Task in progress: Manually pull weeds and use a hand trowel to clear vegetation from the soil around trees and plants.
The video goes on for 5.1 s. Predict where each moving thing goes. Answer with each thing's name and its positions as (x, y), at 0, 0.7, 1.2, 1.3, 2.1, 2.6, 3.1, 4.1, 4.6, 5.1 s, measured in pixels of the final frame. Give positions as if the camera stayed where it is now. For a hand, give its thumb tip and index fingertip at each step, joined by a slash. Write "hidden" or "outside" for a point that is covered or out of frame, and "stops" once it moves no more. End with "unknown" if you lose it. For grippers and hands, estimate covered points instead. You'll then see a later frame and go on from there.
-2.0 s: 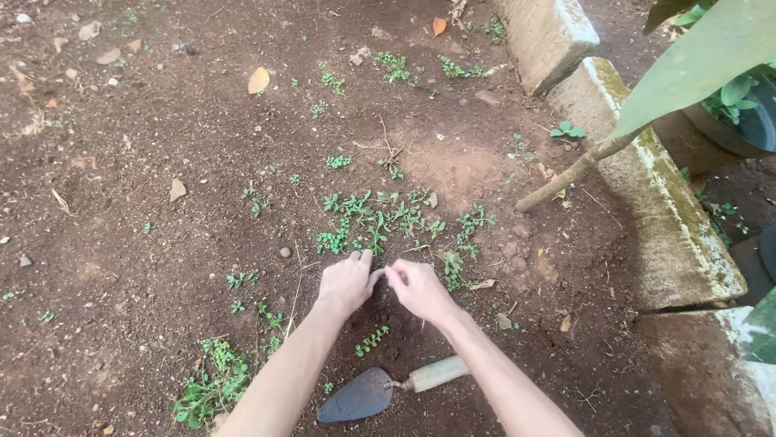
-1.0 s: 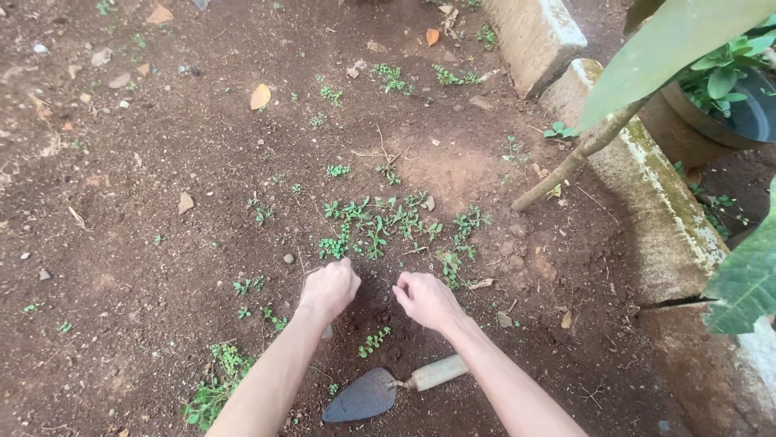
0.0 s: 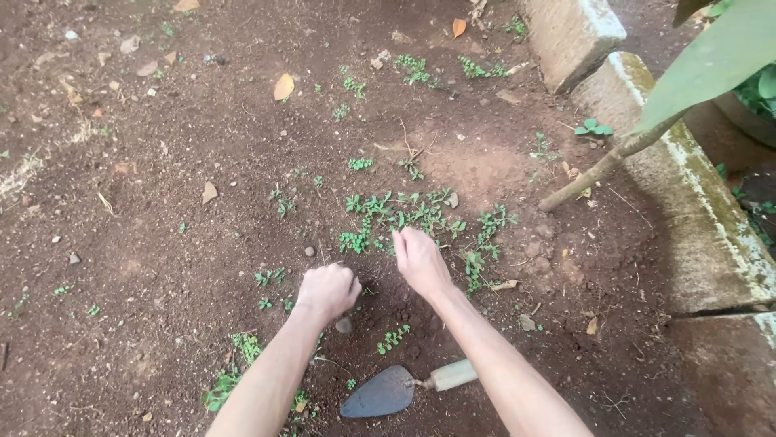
small leafy weed tuft: (473, 268) (461, 264) (458, 258) (459, 258) (462, 258) (448, 268) (387, 252) hidden hidden hidden
left hand: (357, 281)/(340, 292) (414, 301)/(400, 303) (438, 308)/(432, 290) (434, 306)/(433, 289) (433, 292)/(435, 297) (425, 289)/(427, 291) (391, 285)/(390, 264) (463, 240)/(465, 257) (465, 252)/(467, 249) (468, 262)/(469, 258)
right hand: (398, 237)/(405, 254) (451, 307)/(458, 297) (460, 298)/(453, 291) (457, 300)/(451, 292) (452, 292)/(446, 288) (435, 312)/(428, 310) (463, 249)/(470, 274) (462, 265)/(467, 267) (493, 220)/(480, 234) (483, 225)/(477, 241)

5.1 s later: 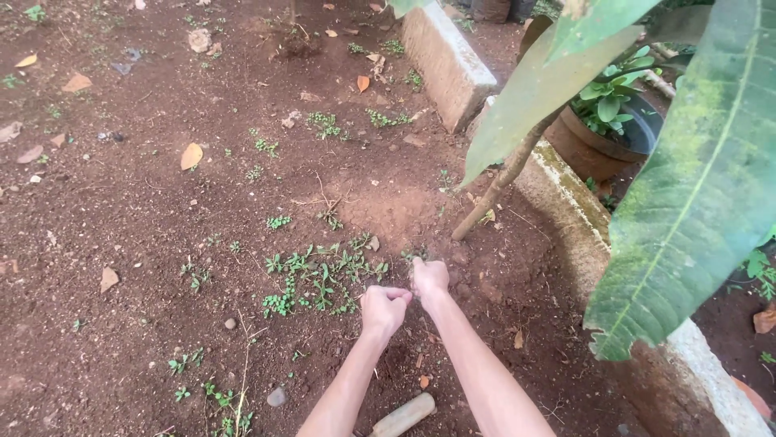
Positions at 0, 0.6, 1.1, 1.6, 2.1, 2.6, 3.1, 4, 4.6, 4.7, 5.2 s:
straggly dark green weed clump: (412, 259) (395, 296) (354, 345) stops
narrow-leaved green weed: (323, 288) (323, 288) (323, 288) (323, 288) (323, 288) (323, 288) (323, 288) (325, 271) (321, 291) (320, 291) hidden
left hand: (406, 296)/(407, 292) (387, 320)/(393, 313) (305, 396)/(312, 401) (362, 344)/(342, 335) (345, 368)/(340, 364) (370, 291)/(368, 306) (355, 308)/(352, 311) (331, 291)/(318, 289) (343, 297)/(339, 301) (344, 299)/(340, 302) (345, 292)/(352, 288)
right hand: (416, 258)/(413, 274) (405, 265)/(403, 285) (386, 290)/(394, 315) (385, 306)/(395, 299) (381, 290)/(383, 299) (380, 295)/(377, 305) (382, 298)/(375, 304) (378, 293)/(385, 305) (361, 321)/(370, 321) (371, 322)/(378, 321) (348, 261)/(357, 283)

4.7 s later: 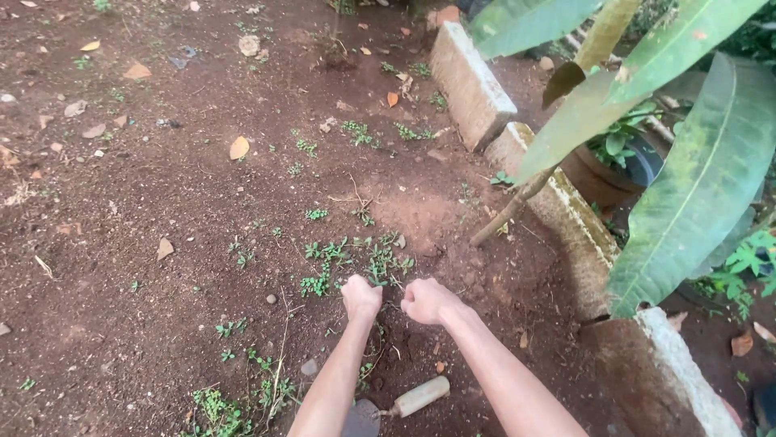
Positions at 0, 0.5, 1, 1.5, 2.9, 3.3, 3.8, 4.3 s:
left hand: (379, 287)/(374, 291) (380, 282)/(386, 279) (386, 295)/(398, 291) (372, 320)/(350, 318) (388, 275)/(389, 273) (397, 281)/(397, 280) (401, 281)/(407, 281) (415, 283)/(421, 279)
right hand: (406, 306)/(410, 307) (383, 256)/(389, 275) (392, 264)/(392, 278) (409, 263)/(424, 254) (391, 265)/(397, 266) (395, 266)/(396, 273) (407, 266)/(406, 274) (426, 252)/(418, 254)

